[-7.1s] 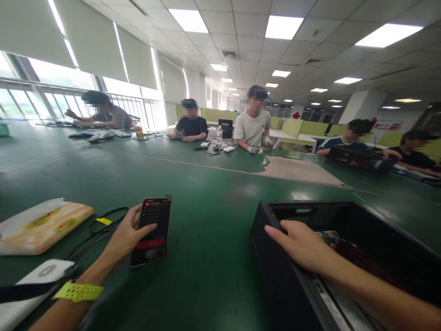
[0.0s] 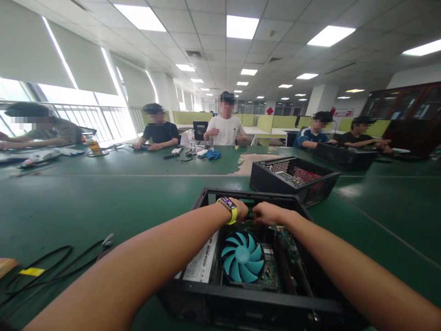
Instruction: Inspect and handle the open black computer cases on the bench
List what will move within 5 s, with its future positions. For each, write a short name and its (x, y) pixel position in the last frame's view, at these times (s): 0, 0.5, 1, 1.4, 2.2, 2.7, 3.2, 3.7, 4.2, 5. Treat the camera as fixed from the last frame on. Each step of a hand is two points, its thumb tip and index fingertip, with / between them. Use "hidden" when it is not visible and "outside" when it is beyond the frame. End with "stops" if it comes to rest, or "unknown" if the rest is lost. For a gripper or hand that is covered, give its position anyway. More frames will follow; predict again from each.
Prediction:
black computer case with teal fan: (248, 262) (248, 262) (214, 206) (207, 179) hidden hidden (285, 156) stops
black computer case with red card: (293, 180) (293, 180) (293, 180) (291, 187) hidden hidden (305, 255) (252, 246) (246, 242) (247, 239)
green RAM stick: hidden hidden hidden hidden hidden hidden hidden (343, 291) (339, 276) (243, 207)
left hand: (238, 234)/(240, 224) (255, 244)/(246, 237) (190, 240)/(173, 215) (206, 192)/(188, 183) unknown
right hand: (257, 224)/(257, 223) (256, 241)/(260, 239) (249, 205)/(249, 191) (283, 189)/(285, 178) unknown

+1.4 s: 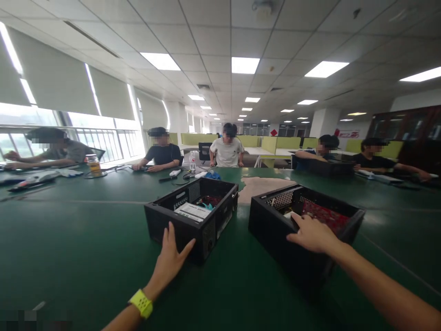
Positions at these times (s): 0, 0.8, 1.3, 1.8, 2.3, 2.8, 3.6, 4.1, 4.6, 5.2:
black computer case with teal fan: (194, 216) hidden hidden (293, 211) stops
black computer case with red card: (303, 230) hidden hidden outside outside outside stops
green RAM stick: hidden hidden hidden hidden outside outside (223, 296) (225, 272) (228, 253) hidden

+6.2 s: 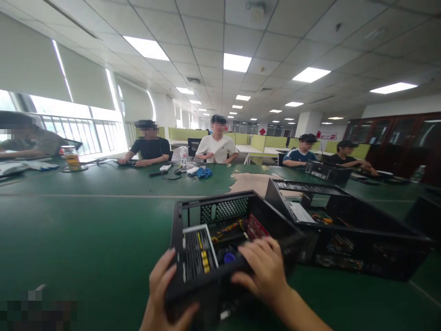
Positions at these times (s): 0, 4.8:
black computer case with red card: (227, 250) (247, 172)
black computer case with silver power supply: (345, 228) (275, 242)
left hand: (192, 282)/(180, 251) (243, 249)/(249, 244)
right hand: (235, 267)/(239, 243) (307, 245)/(309, 240)

